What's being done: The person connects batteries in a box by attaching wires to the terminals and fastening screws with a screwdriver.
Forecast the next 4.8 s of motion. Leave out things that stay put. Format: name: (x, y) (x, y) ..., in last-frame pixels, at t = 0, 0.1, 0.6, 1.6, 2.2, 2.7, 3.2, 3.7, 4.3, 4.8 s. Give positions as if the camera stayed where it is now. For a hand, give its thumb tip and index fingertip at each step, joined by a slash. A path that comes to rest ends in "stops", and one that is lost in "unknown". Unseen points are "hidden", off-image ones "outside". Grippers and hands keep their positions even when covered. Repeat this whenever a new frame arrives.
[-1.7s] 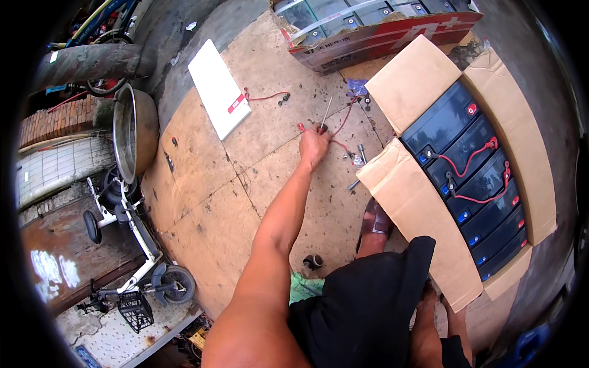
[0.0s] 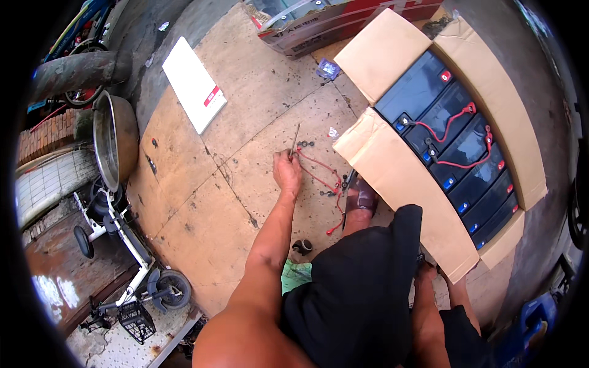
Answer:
screwdriver with red and black handle: (294, 144) (297, 141) (290, 136) hidden (386, 255) (430, 240) (455, 258) (442, 244) (446, 255) (446, 257)
red battery jumper wire: (318, 163) (324, 160) (317, 158) (241, 349) (429, 295) (419, 291) (463, 267) (409, 318) (407, 321) (399, 323)
red battery jumper wire: (315, 178) (322, 179) (322, 189) stops
small terminal screw: hidden hidden hidden hidden hidden hidden hidden (460, 278) (451, 276) (447, 279)
left hand: (297, 155)/(293, 151) (299, 154)/(295, 153) (297, 147)/(291, 146) (96, 359)/(78, 329) (423, 256)/(427, 241) (458, 249)/(452, 237) (461, 282)/(462, 268) (449, 265)/(451, 254) (446, 278)/(451, 269) (445, 281)/(447, 271)
right hand: (430, 259)/(428, 256) (430, 259)/(430, 257) (423, 251)/(430, 247) (445, 278)/(445, 261) (457, 262)/(458, 251) (412, 261)/(406, 255) (382, 252)/(387, 241) (461, 284)/(465, 269) (450, 280)/(456, 272) (449, 285)/(452, 276)

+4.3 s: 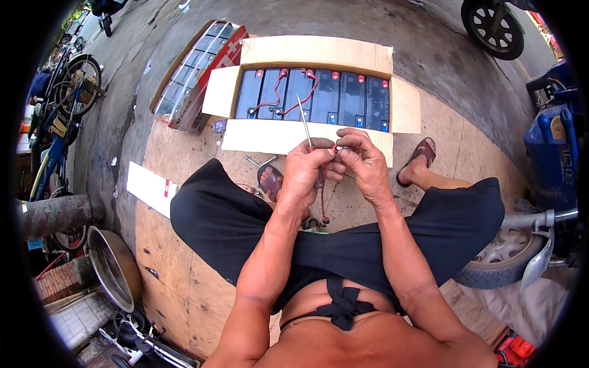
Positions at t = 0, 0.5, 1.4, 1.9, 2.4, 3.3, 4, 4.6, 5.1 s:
screwdriver with red and black handle: (308, 138) (311, 140) (301, 149) (323, 175) (321, 175) (321, 176) (325, 161) (337, 133) (329, 120)
red battery jumper wire: (323, 193) (319, 199) (332, 154) (339, 154) (336, 157) (337, 157) (329, 173) (324, 167) (319, 162)
small terminal screw: (339, 148) (338, 152) (345, 144) (349, 140) (347, 142) (345, 144) hidden hidden hidden
left hand: (330, 150)/(334, 145) (333, 153)/(334, 149) (311, 159)/(304, 153) (322, 191)/(318, 174) (320, 190)/(317, 174) (318, 190)/(316, 174) (309, 168)/(307, 163) (330, 128)/(326, 118) (330, 110)/(312, 106)
right hand: (342, 151)/(340, 143) (344, 154)/(341, 148) (352, 138)/(350, 134) (354, 140)/(353, 131) (349, 142)/(349, 133) (349, 146)/(347, 137) (336, 150)/(336, 144) (335, 139)/(339, 132) (334, 136)/(338, 131)

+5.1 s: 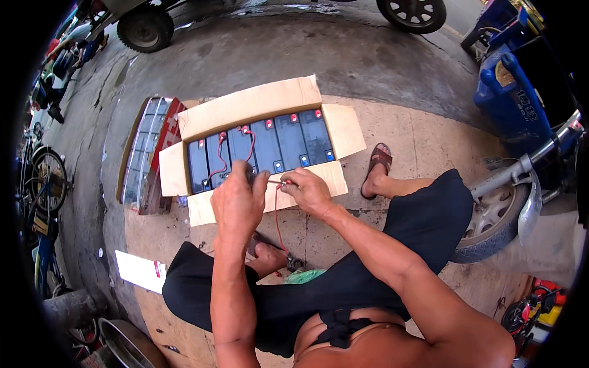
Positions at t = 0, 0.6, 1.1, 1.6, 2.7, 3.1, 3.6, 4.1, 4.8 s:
screwdriver with red and black handle: (267, 181) (261, 107) (264, 111) hidden hidden hidden hidden hidden hidden
red battery jumper wire: (276, 216) (265, 159) (263, 164) (257, 158) (257, 158) (257, 158) (257, 158) (268, 162) (277, 161)
left hand: (265, 173)/(248, 173) (263, 105)/(256, 103) (264, 108)/(259, 105) (269, 99)/(257, 100) (269, 103)/(259, 103) (269, 105)/(266, 103) (269, 98)/(262, 100) (266, 109)/(262, 107) (265, 108)/(263, 103)
right hand: (283, 187)/(285, 181) (270, 131)/(271, 124) (273, 133)/(272, 127) (267, 113)/(263, 108) (271, 116)/(269, 113) (268, 114)/(269, 108) (263, 114)/(260, 110) (267, 144)/(274, 144) (270, 139)/(278, 136)

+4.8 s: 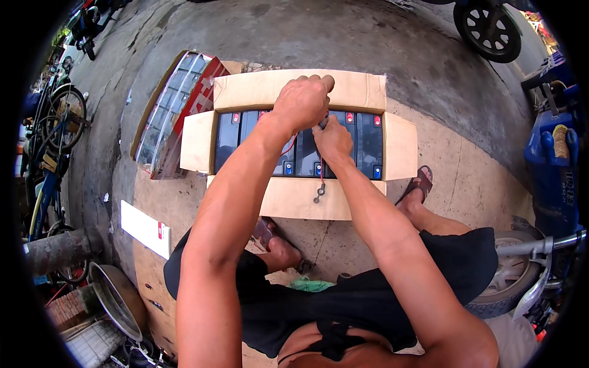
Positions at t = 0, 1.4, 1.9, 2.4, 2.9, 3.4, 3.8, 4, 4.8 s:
screwdriver with red and black handle: hidden hidden (291, 161) (326, 174) (335, 173) (329, 167) (293, 164) (292, 159) (288, 157)
red battery jumper wire: (322, 161) (325, 156) (325, 156) (321, 144) (323, 141) (323, 143) (320, 147) (320, 140) (321, 134)
left hand: (325, 96)/(323, 89) (315, 98)/(313, 97) (304, 168)/(297, 175) (320, 181)/(308, 176) (333, 178)/(322, 175) (325, 176)/(317, 171) (312, 172)/(311, 169) (312, 169)/(309, 165) (307, 166)/(308, 158)
right hand: (318, 128)/(327, 126) (328, 146)/(334, 138) (378, 222)/(383, 219) (367, 224)/(376, 224) (372, 219)/(378, 221) (370, 225)/(374, 224) (339, 185)/(334, 179) (320, 156)/(317, 153) (312, 160)/(315, 157)

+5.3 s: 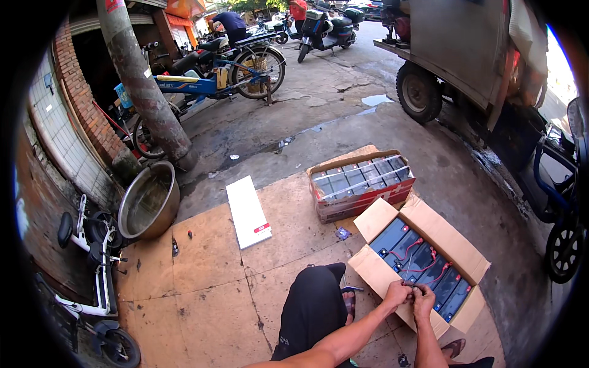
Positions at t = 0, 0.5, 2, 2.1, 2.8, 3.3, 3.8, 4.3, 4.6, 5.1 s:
screwdriver with red and black handle: (406, 275) (400, 269) (400, 272) (400, 272) (400, 271) (403, 271) (400, 269) (397, 267) (384, 270) (389, 276)
left hand: (412, 288)/(414, 285) (409, 281)/(412, 276) (409, 286)/(411, 283) (408, 286)/(411, 283) (408, 285)/(410, 283) (409, 287)/(412, 284) (411, 288)/(412, 288) (400, 280)/(393, 273) (386, 283)/(384, 275) (388, 286)/(387, 276)
right hand: (416, 290)/(414, 289) (414, 285)/(413, 281) (415, 291)/(415, 286) (414, 291)/(415, 286) (414, 290)/(416, 286) (415, 290)/(414, 287) (413, 294)/(414, 289) (413, 283)/(413, 283) (413, 279)/(414, 279) (410, 279)/(411, 278)

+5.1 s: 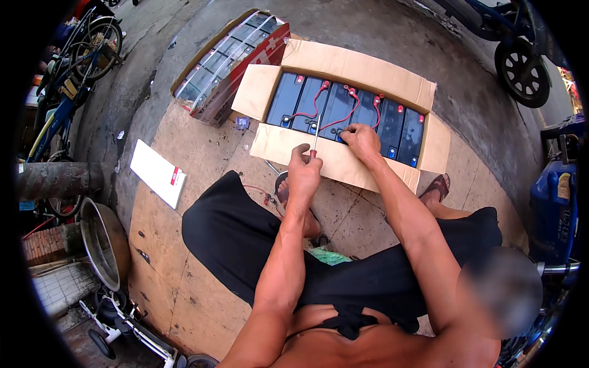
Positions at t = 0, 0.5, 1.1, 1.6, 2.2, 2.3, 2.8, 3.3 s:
screwdriver with red and black handle: (315, 145) (324, 142) (329, 145) hidden hidden hidden hidden hidden
left hand: (319, 158)/(313, 147) (318, 152)/(318, 143) (323, 150)/(324, 145) (362, 129)/(362, 125) (361, 116)/(357, 104) (362, 115)/(356, 103) (367, 116)/(363, 107) (366, 111)/(361, 104)
right hand: (346, 134)/(348, 132) (347, 133)/(347, 131) (349, 134)/(347, 131) (351, 130)/(356, 124) (351, 120)/(353, 109) (349, 120)/(352, 111) (351, 119)/(354, 112) (347, 114)/(350, 106)

